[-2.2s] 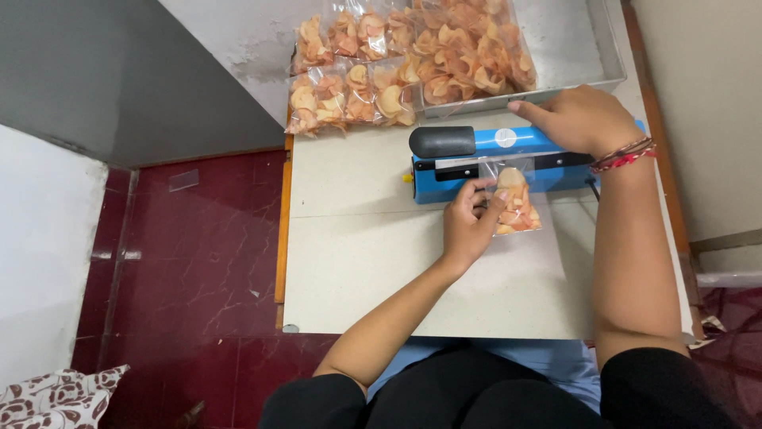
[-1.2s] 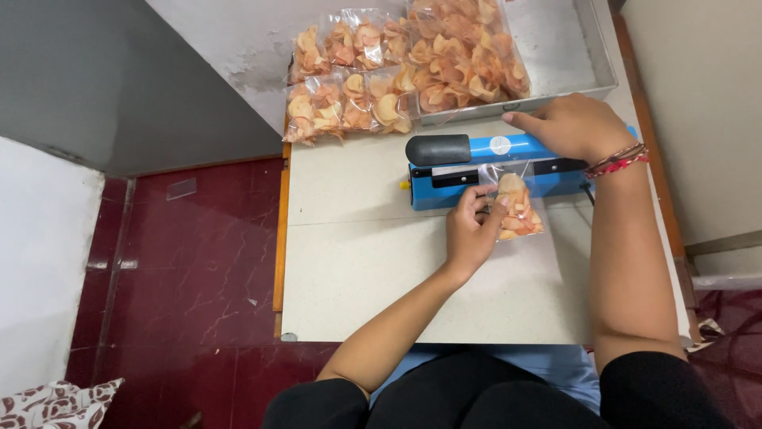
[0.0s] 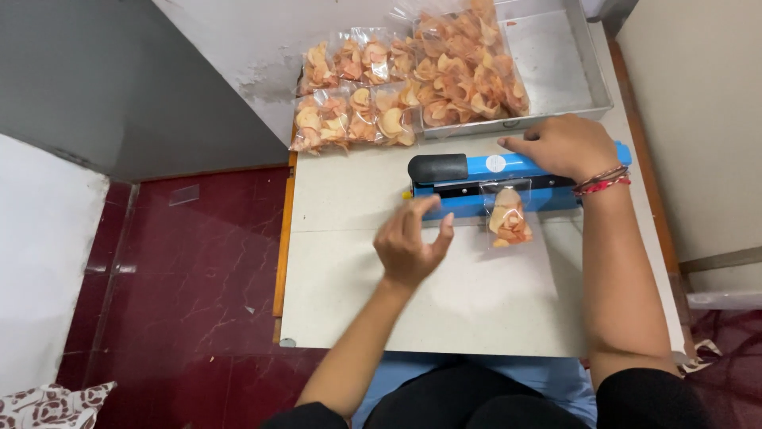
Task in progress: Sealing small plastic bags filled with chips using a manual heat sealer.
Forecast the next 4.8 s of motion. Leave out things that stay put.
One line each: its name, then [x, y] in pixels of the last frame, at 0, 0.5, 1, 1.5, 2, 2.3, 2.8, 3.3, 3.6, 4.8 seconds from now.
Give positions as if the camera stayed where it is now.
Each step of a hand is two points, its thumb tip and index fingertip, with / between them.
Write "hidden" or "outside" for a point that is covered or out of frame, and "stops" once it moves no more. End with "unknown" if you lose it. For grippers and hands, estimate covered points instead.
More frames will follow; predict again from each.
left hand: [450, 218]/[438, 201] [466, 219]/[453, 168] [466, 210]/[451, 164] [469, 204]/[452, 160] [470, 200]/[455, 157] stops
right hand: [501, 142]/[527, 161] [501, 140]/[529, 158] [504, 139]/[531, 161] [506, 133]/[535, 158] [510, 124]/[534, 149] [512, 123]/[532, 145] [510, 121]/[534, 146] [511, 122]/[534, 147] [513, 123]/[533, 147] [531, 208]/[522, 196]

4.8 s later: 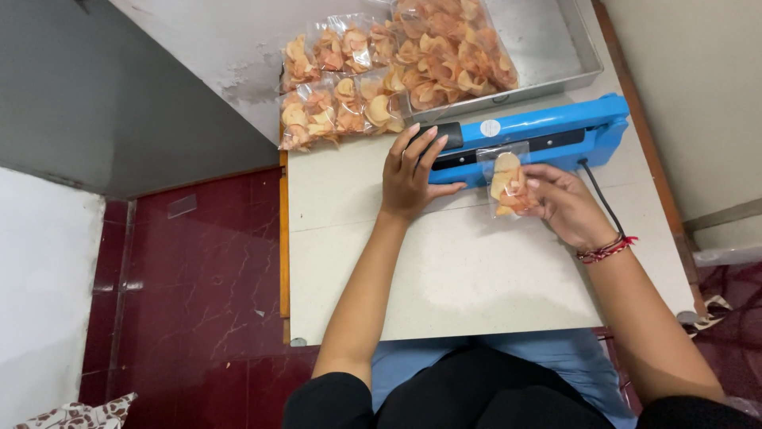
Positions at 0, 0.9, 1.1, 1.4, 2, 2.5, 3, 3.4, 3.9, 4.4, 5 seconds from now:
small clear bag of chips: [508, 184] [510, 182] [511, 182] [511, 182] [511, 183] [512, 182] [512, 183] [512, 182] [513, 182] [513, 180] [499, 199]
left hand: [468, 178]/[446, 137] [469, 177]/[455, 130] [468, 177]/[455, 137] [465, 178]/[446, 143] [467, 179]/[410, 129] [467, 181]/[415, 129] [467, 181]/[417, 130] [465, 183]/[418, 133] [466, 183]/[419, 134] [466, 184]/[420, 136] [478, 196]/[471, 164]
right hand: [528, 184]/[518, 172] [529, 186]/[517, 170] [530, 186]/[518, 170] [531, 186]/[520, 170] [530, 185]/[517, 170] [534, 186]/[521, 168] [532, 187]/[517, 170] [536, 185]/[520, 162] [535, 186]/[523, 164] [533, 188]/[521, 161] [510, 205]/[499, 177]

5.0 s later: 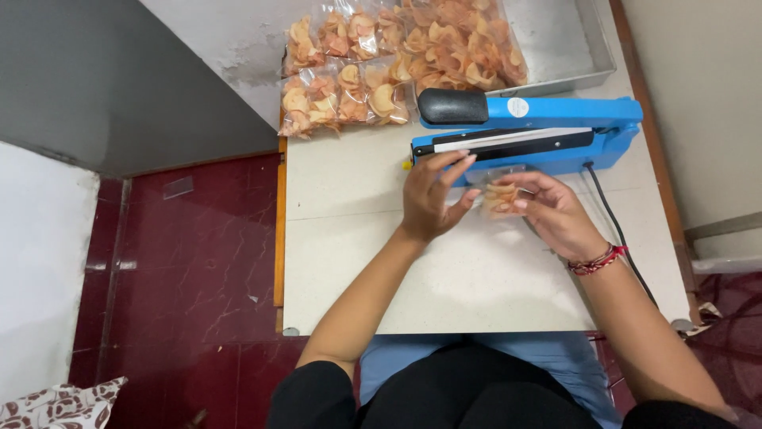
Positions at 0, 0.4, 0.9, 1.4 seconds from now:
small clear bag of chips: [501, 197] [491, 211] [494, 223] [496, 227]
left hand: [480, 193]/[475, 160] [489, 189]/[490, 178] [497, 197]/[501, 189] [495, 195]/[497, 193]
right hand: [512, 204]/[503, 175] [504, 209]/[497, 179] [506, 194]/[505, 185] [503, 198]/[506, 192]

